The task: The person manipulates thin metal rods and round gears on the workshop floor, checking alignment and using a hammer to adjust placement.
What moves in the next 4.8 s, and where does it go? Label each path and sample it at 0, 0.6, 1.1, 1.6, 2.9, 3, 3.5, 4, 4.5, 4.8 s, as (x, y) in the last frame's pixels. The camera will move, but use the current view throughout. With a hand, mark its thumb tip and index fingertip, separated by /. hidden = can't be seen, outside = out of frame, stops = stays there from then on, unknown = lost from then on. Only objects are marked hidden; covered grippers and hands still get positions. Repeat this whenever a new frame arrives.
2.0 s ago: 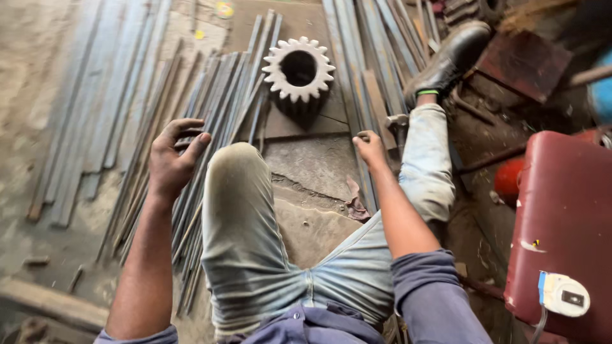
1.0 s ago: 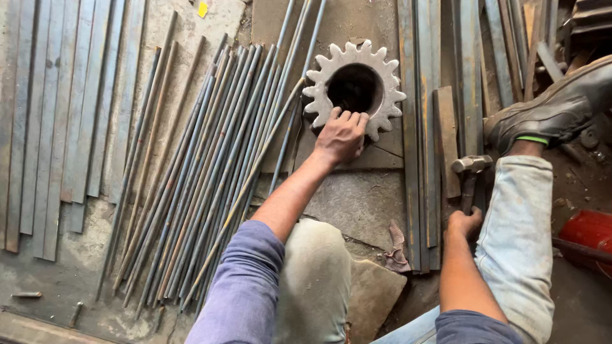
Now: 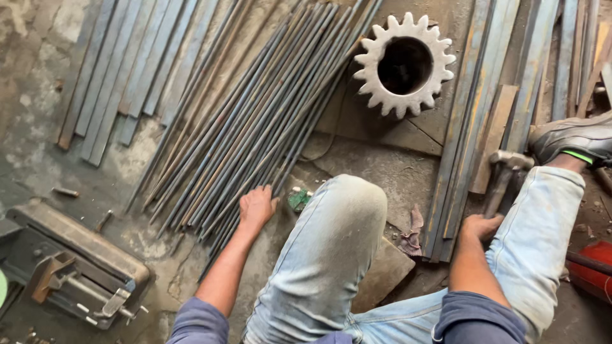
metal-handled hammer: (500, 183) (432, 184) (378, 195) (378, 189) (390, 220) (389, 184) (378, 182) (444, 142) (427, 73) (493, 36)
thin round metal rod: hidden (309, 108) (308, 75) (367, 73) (422, 76) (385, 81) (370, 34) (379, 46) (371, 87) (364, 89)
left hand: (277, 200)/(267, 192) (265, 208)/(259, 204) (265, 174)/(262, 169) (346, 168)/(354, 162) (415, 182)/(443, 199) (357, 182)/(368, 196) (308, 153)/(304, 157) (345, 115)/(337, 122) (341, 140)/(331, 144) (323, 166)/(313, 167)
right hand: (487, 210)/(504, 208) (418, 200)/(417, 206) (371, 210)/(378, 196) (373, 210)/(382, 191) (382, 206)/(383, 194) (380, 203)/(382, 191) (378, 196)/(372, 194) (433, 189)/(422, 194) (424, 115)/(421, 122) (456, 102)/(444, 100)

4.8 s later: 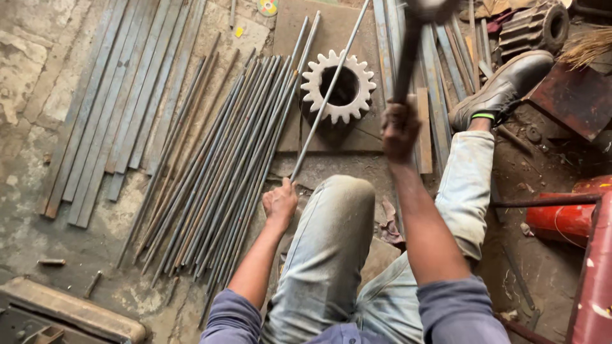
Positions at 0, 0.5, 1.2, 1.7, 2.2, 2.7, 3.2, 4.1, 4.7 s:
metal-handled hammer: (409, 53) (372, 139) (361, 117) (367, 132) (424, 117) (481, 78) (410, 53) (374, 134) (370, 142)
thin round metal rod: (321, 110) (330, 110) (425, 47) (327, 86) (332, 108) (337, 106) (326, 113) (350, 118) (404, 91)
left hand: (294, 183)/(285, 185) (302, 192)/(295, 197) (433, 87)/(453, 124) (307, 155)/(315, 160) (280, 203)/(281, 205) (316, 142)/(315, 140) (293, 179)/(294, 177) (348, 117)/(359, 115) (395, 76)/(413, 96)
right hand: (394, 107)/(386, 108) (378, 164)/(386, 168) (373, 177)/(385, 164) (378, 168)/(374, 187) (423, 173)/(404, 182) (429, 136)/(418, 136) (403, 118)/(393, 128) (375, 167)/(380, 181) (372, 165)/(375, 176)

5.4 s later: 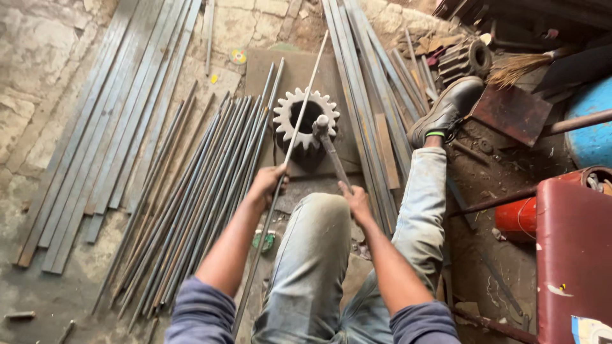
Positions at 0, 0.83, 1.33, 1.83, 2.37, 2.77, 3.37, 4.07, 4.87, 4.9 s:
metal-handled hammer: (332, 153) (332, 99) (350, 78) (327, 75) (342, 122) (346, 177) (346, 198) (353, 222) (358, 223) (360, 221)
thin round metal rod: (285, 164) (275, 171) (267, 202) (267, 202) (268, 199) (165, 193) (216, 88) (375, 118) (360, 123) (355, 128)
left hand: (285, 164)/(286, 174) (243, 252)/(242, 253) (230, 301)/(233, 314) (226, 312)/(230, 330) (228, 307)/(230, 320) (179, 234)/(189, 236) (247, 79)/(248, 76) (376, 144)/(395, 143) (346, 146)/(376, 158) (338, 146)/(370, 157)
right hand: (340, 184)/(347, 197) (344, 144)/(341, 151) (351, 134)/(346, 143) (338, 121)/(336, 133) (349, 150)/(357, 163) (355, 206)/(356, 220) (350, 218)/(350, 232) (351, 223)/(352, 236) (356, 223)/(356, 237) (357, 223)/(357, 238)

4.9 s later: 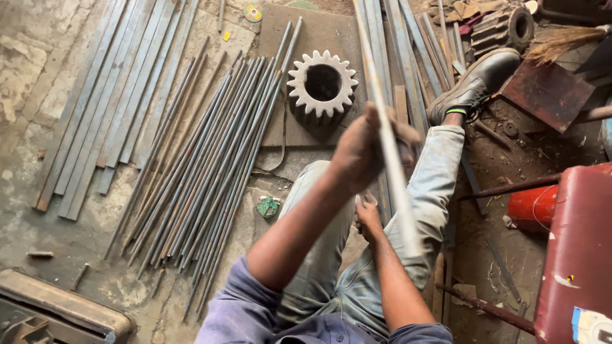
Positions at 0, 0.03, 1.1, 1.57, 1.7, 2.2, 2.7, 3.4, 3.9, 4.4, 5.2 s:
metal-handled hammer: (359, 199) (361, 196) (345, 79) (337, 82) (349, 89) (346, 132) (342, 124) (344, 127) (353, 134) (374, 71) (351, 130)
thin round metal rod: (374, 81) (368, 87) (294, 137) (280, 171) (280, 171) (297, 130) (359, 95) (367, 97) (293, 134) (298, 133) (321, 117)
left hand: (356, 104)/(385, 121) (348, 105)/(379, 120) (253, 233)/(256, 242) (231, 283)/(235, 293) (230, 288)/(235, 297) (282, 208)/(287, 205) (375, 188)/(410, 186) (396, 160)/(421, 196) (264, 226)/(263, 241) (278, 191)/(282, 202) (311, 192)/(323, 202)
right hand: (357, 199)/(355, 212) (358, 198)/(356, 213) (357, 117)/(352, 120) (353, 119)/(351, 124) (355, 129)/(355, 135) (356, 165)/(362, 170) (353, 166)/(363, 168) (356, 165)/(366, 168) (366, 169)/(362, 183) (361, 130)/(359, 131) (357, 167)/(364, 173)

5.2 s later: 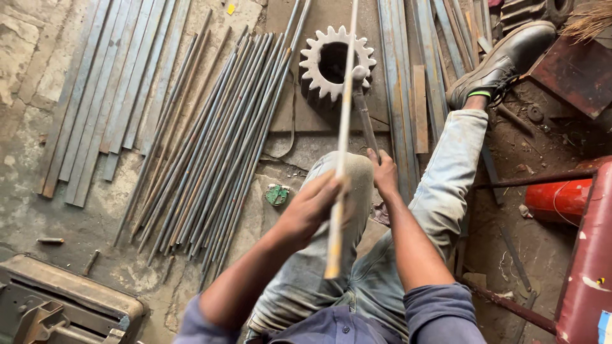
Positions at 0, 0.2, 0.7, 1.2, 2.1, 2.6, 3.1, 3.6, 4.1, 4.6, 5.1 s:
metal-handled hammer: (364, 113) (361, 100) (359, 100) (374, 96) (366, 33) (348, 112) (350, 122) (361, 133) (364, 141) (371, 176) (390, 78)
thin round metal rod: (346, 100) (389, 68) (398, 56) (289, 117) (273, 165) (285, 136) (359, 70) (394, 55) (409, 52) (378, 71) (296, 114)
left hand: (334, 181)/(346, 191) (387, 130)/(411, 145) (401, 103)/(435, 123) (281, 173)/(285, 181) (241, 282)/(248, 288) (239, 256)/(243, 257) (305, 177)/(311, 158) (403, 150)/(430, 154) (438, 110)/(458, 149) (347, 108)/(386, 125) (268, 188)/(272, 198)
right hand: (370, 152)/(376, 158) (378, 153)/(381, 150) (378, 149)/(383, 137) (381, 138)/(375, 157) (368, 93)/(363, 102) (358, 146)/(362, 150) (356, 157)/(354, 166) (364, 172)/(359, 173) (371, 176)/(366, 178) (369, 178)/(364, 180) (389, 135)/(382, 140)

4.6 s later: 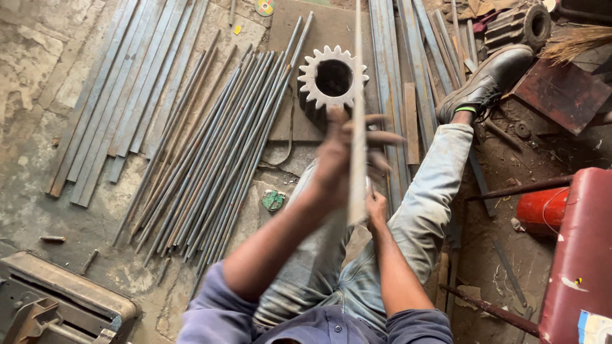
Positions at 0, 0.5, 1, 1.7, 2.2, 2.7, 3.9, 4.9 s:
metal-handled hammer: (369, 185) (381, 91) (355, 85) (353, 112) (359, 115) (359, 112) (357, 117) (367, 136)
thin round metal rod: (359, 86) (287, 126) (275, 130) (94, 131) outside stops
thin round metal rod: hidden hidden hidden hidden hidden hidden (268, 122) (274, 111)
left hand: (333, 120)/(372, 135) (268, 198)/(272, 207) (264, 220)/(266, 226) (188, 210)/(192, 224) (139, 158)/(121, 151) (209, 191)/(196, 187) (245, 207)/(241, 209) (242, 183)/(234, 189)
right hand: (367, 188)/(363, 190) (382, 145)/(376, 150) (360, 130)/(367, 136) (361, 155)/(368, 151) (369, 160)/(374, 157) (372, 157)/(377, 156) (364, 152)/(372, 158) (364, 174)/(362, 183)

